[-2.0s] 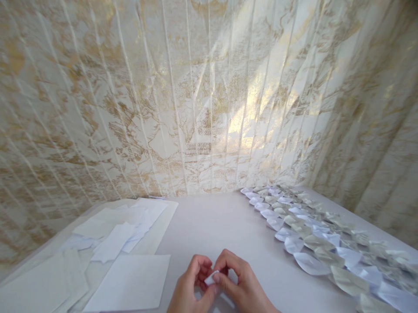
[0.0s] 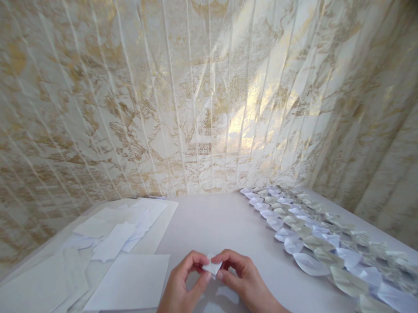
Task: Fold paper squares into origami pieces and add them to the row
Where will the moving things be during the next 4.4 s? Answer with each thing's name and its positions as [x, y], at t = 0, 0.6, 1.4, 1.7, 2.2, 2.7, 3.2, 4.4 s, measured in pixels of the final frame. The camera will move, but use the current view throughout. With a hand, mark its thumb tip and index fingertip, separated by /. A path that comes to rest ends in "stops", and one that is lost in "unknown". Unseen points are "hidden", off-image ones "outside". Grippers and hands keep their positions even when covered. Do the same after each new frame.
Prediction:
small white origami piece: [212, 268] [213, 276] [213, 275] [214, 264] [214, 270] [212, 273] [212, 274] [212, 264]
left hand: [210, 268]/[209, 267] [210, 272]/[207, 285] [210, 272]/[204, 285] [209, 266]/[205, 263] [213, 267]/[214, 282] [211, 266]/[213, 281] [210, 262]/[208, 281] [211, 269]/[209, 276]
right hand: [215, 272]/[212, 267] [215, 270]/[217, 278] [218, 269]/[215, 262] [214, 270]/[217, 270] [222, 271]/[219, 284] [225, 273]/[208, 276] [216, 278]/[210, 276] [216, 270]/[216, 276]

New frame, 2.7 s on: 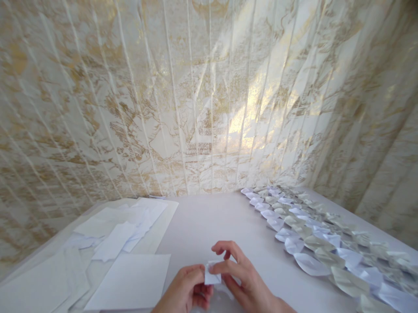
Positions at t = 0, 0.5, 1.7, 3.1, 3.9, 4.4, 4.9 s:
small white origami piece: [213, 273] [212, 274] [213, 264] [215, 274] [213, 276] [211, 283] [212, 282]
left hand: [211, 266]/[213, 281] [211, 262]/[209, 281] [212, 269]/[209, 275] [210, 275]/[211, 285] [199, 272]/[208, 283] [198, 287]/[208, 285] [195, 292]/[203, 293]
right hand: [226, 273]/[209, 276] [217, 278]/[210, 276] [216, 269]/[216, 276] [221, 280]/[214, 281] [229, 270]/[220, 271] [224, 289]/[216, 286] [228, 287]/[221, 290]

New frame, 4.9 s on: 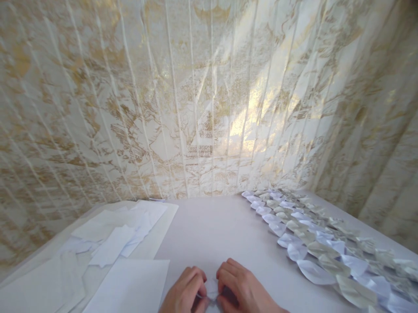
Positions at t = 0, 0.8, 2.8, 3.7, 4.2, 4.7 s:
small white origami piece: [212, 290] [211, 291] outside outside outside outside
left hand: [194, 302]/[203, 303] [202, 295]/[206, 292] unknown
right hand: [228, 296]/[221, 300] [225, 294]/[218, 295] outside [256, 305]/[243, 297] [253, 302]/[240, 310] [321, 259]/[319, 264]

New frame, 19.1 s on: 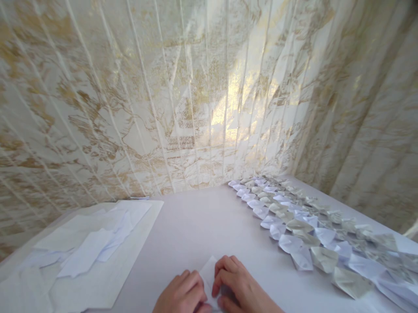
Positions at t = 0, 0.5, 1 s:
right hand: [226, 304]/[213, 297] [226, 296]/[217, 302] [222, 304]/[219, 308]

